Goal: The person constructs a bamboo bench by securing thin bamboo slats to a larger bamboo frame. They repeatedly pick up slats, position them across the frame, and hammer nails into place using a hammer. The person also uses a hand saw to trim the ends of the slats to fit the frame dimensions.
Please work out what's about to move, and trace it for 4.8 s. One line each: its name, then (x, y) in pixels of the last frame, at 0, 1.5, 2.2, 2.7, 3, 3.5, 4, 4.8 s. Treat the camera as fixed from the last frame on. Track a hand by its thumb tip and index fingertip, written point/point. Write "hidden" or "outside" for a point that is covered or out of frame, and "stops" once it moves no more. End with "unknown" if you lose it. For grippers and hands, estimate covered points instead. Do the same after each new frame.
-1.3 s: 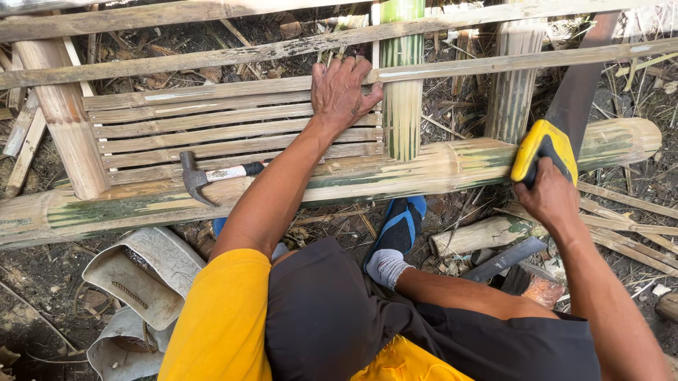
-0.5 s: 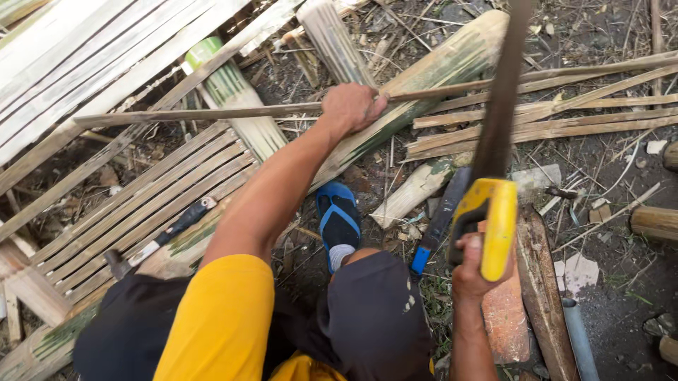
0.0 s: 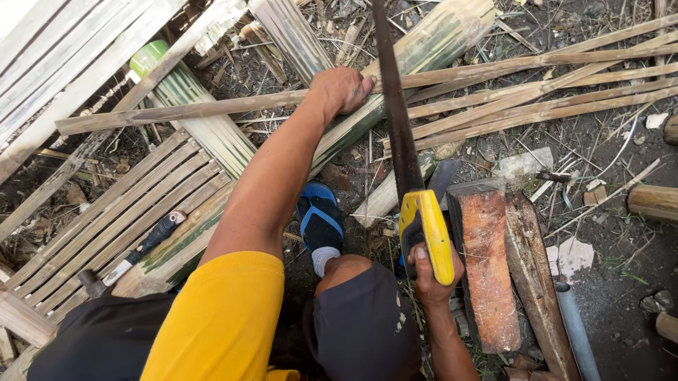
hand saw with yellow and black handle: (407, 164) (400, 111) (401, 149) (392, 139) (405, 152) (400, 34) (345, 11) (345, 11)
thin bamboo slat: (212, 108) (221, 104) (229, 108) (216, 109) (142, 93) (61, 214) (134, 188) (153, 183)
left hand: (373, 78)/(352, 95) (381, 92)/(357, 90) (378, 93)/(350, 91) (372, 86)/(345, 87) (320, 93)/(312, 93) (141, 150)/(138, 122) (137, 167)/(116, 142) (64, 251)/(61, 247)
right hand: (422, 249)/(420, 247) (409, 185)/(408, 194) (412, 235)/(411, 238) (406, 217)/(401, 217) (413, 230)/(418, 231) (395, 119)/(403, 105) (193, 132)/(176, 111) (194, 121)/(188, 113)

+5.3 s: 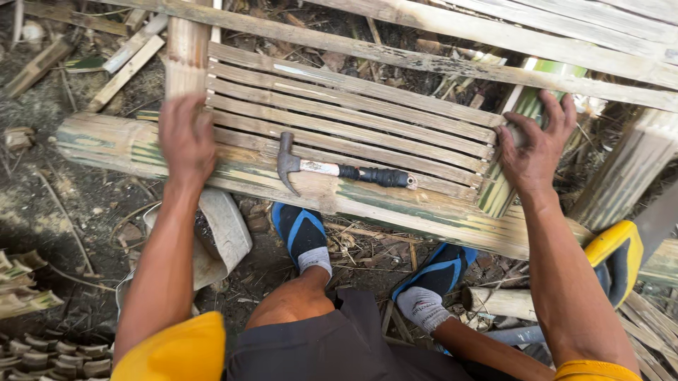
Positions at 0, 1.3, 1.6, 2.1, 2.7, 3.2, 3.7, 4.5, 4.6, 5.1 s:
claw hammer with black grip: (336, 169) (417, 171) (554, 175) (528, 164) (564, 177) (537, 149) (536, 178) (390, 144) (395, 135) (325, 112)
left hand: (206, 115)/(203, 99) (346, 145)/(349, 143) (509, 103)/(512, 101) (508, 114)/(509, 108) (483, 103)/(467, 98) (483, 103)/(467, 99) (478, 102)/(474, 87) (213, 230)/(216, 221) (213, 232)/(212, 228) (191, 87)/(189, 80)
right hand: (501, 135)/(507, 127) (437, 200)/(441, 188) (540, 207)/(546, 199) (526, 190)/(536, 181) (551, 203)/(553, 197) (527, 175)/(532, 174) (525, 197)/(520, 198) (393, 166)/(400, 165) (397, 158)/(404, 160) (329, 137)/(335, 140)

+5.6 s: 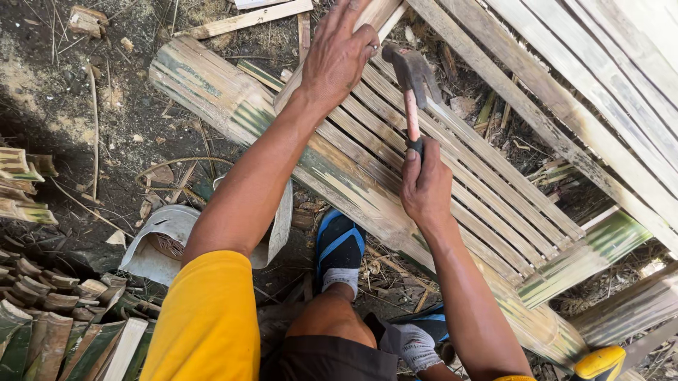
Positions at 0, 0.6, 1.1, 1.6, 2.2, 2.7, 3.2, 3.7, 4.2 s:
claw hammer with black grip: (412, 117) (431, 112) (410, 87) (444, 99) (446, 91) (441, 239) stops
thin bamboo slat: hidden hidden hidden hidden hidden hidden (578, 130) (577, 113) (600, 141)
left hand: (372, 50)/(369, 45) (380, 49)/(394, 21) (440, 104)/(440, 82) (422, 93)/(434, 86) (428, 110)/(436, 91) (489, 133)/(513, 130) (553, 138)/(562, 121) (600, 82)/(627, 58) (627, 208)/(642, 211)
right hand: (411, 149)/(415, 147) (424, 147)/(422, 150) (408, 120)/(413, 125) (440, 147)/(444, 127) (444, 131)/(458, 128) (467, 274)/(475, 256) (518, 273)/(522, 270) (521, 273)/(524, 270) (616, 286)/(601, 258)

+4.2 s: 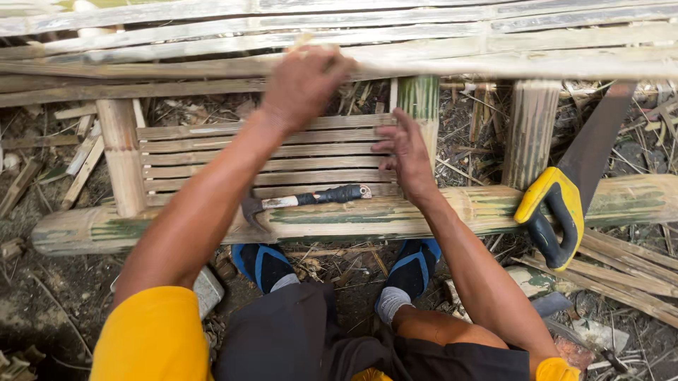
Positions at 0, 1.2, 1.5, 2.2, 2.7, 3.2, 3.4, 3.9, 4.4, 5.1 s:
hand saw with yellow and black handle: (582, 167) (582, 167) (582, 167) (575, 168) (611, 214) (634, 322) (563, 300) (532, 284) (534, 274) (529, 271)
thin bamboo slat: (244, 68) (259, 123) (256, 119) (261, 114) (258, 112) (328, 137) (385, 166) (399, 156) (399, 163) (402, 161)
left hand: (336, 75)/(346, 66) (298, 132)/(288, 114) (332, 130)/(328, 100) (394, 121)/(385, 106) (397, 121)/(386, 112) (482, 174)/(459, 170) (520, 219)/(499, 215) (517, 209)/(512, 200) (519, 222)/(516, 212) (511, 220)/(513, 214)
right hand: (398, 128)/(394, 114) (481, 104)/(486, 111) (482, 103)/(483, 109) (518, 199)/(544, 203) (544, 257)/(564, 255) (551, 366)/(562, 369) (520, 368)/(525, 363) (500, 356)/(499, 352) (504, 332)/(496, 333) (493, 332)/(490, 335)

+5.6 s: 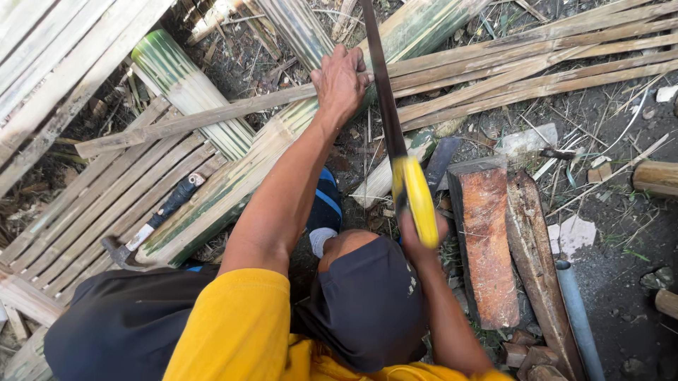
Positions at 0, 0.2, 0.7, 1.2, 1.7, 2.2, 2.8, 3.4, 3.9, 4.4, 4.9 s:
hand saw with yellow and black handle: (392, 132) (390, 96) (384, 88) (383, 116) (392, 141) (390, 106) (373, 67) (308, 8) stops
thin bamboo slat: (222, 113) (225, 106) (226, 111) (229, 116) (235, 114) (226, 100) (82, 108) (105, 173) (120, 178) (121, 171) (124, 172)
left hand: (363, 80)/(358, 73) (370, 79)/(360, 73) (367, 83)/(359, 74) (364, 88)/(357, 81) (370, 83)/(361, 75) (371, 88)/(362, 76) (165, 94)/(165, 77) (98, 164)/(87, 145) (62, 218)/(53, 215) (47, 214)/(50, 211) (84, 301)/(61, 296)
right hand: (407, 209)/(409, 211) (398, 171)/(397, 174) (392, 172)/(394, 171) (395, 196)/(396, 197) (405, 222)/(406, 219) (402, 184)/(399, 184) (382, 147)/(395, 146) (175, 98)/(156, 72) (173, 103)/(161, 95) (179, 94)/(172, 83) (173, 96)/(163, 82)

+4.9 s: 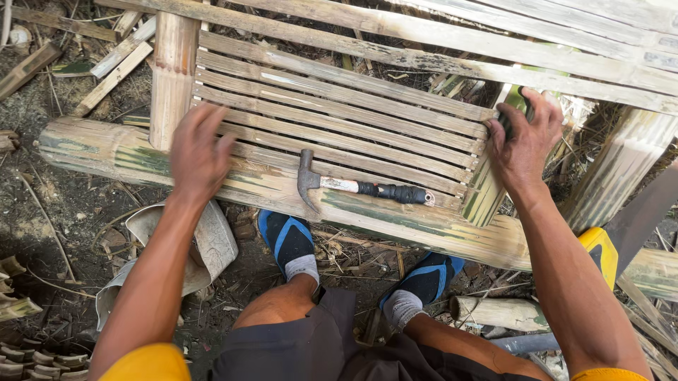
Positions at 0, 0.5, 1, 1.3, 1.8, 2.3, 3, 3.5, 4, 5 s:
claw hammer with black grip: (356, 187) (356, 187) (422, 191) (558, 179) (551, 166) (601, 180) (549, 162) (476, 143) (312, 64) (259, 42)
thin bamboo slat: (345, 77) (358, 66) stops
left hand: (233, 138)/(224, 112) (201, 240)/(196, 243) (244, 186)/(240, 174) (496, 114)/(499, 110) (516, 111)/(514, 106) (498, 100)/(520, 95) (425, 119)/(448, 98) (228, 223)/(232, 221) (189, 214)/(189, 215) (232, 23)/(227, 17)
right hand: (489, 125)/(502, 115) (419, 133)/(430, 111) (441, 220)/(452, 200) (541, 209)/(549, 202) (544, 195)/(553, 183) (581, 212)/(589, 196) (534, 190)/(532, 194) (483, 171)/(492, 175) (334, 87)/(352, 87) (278, 68)/(286, 68)

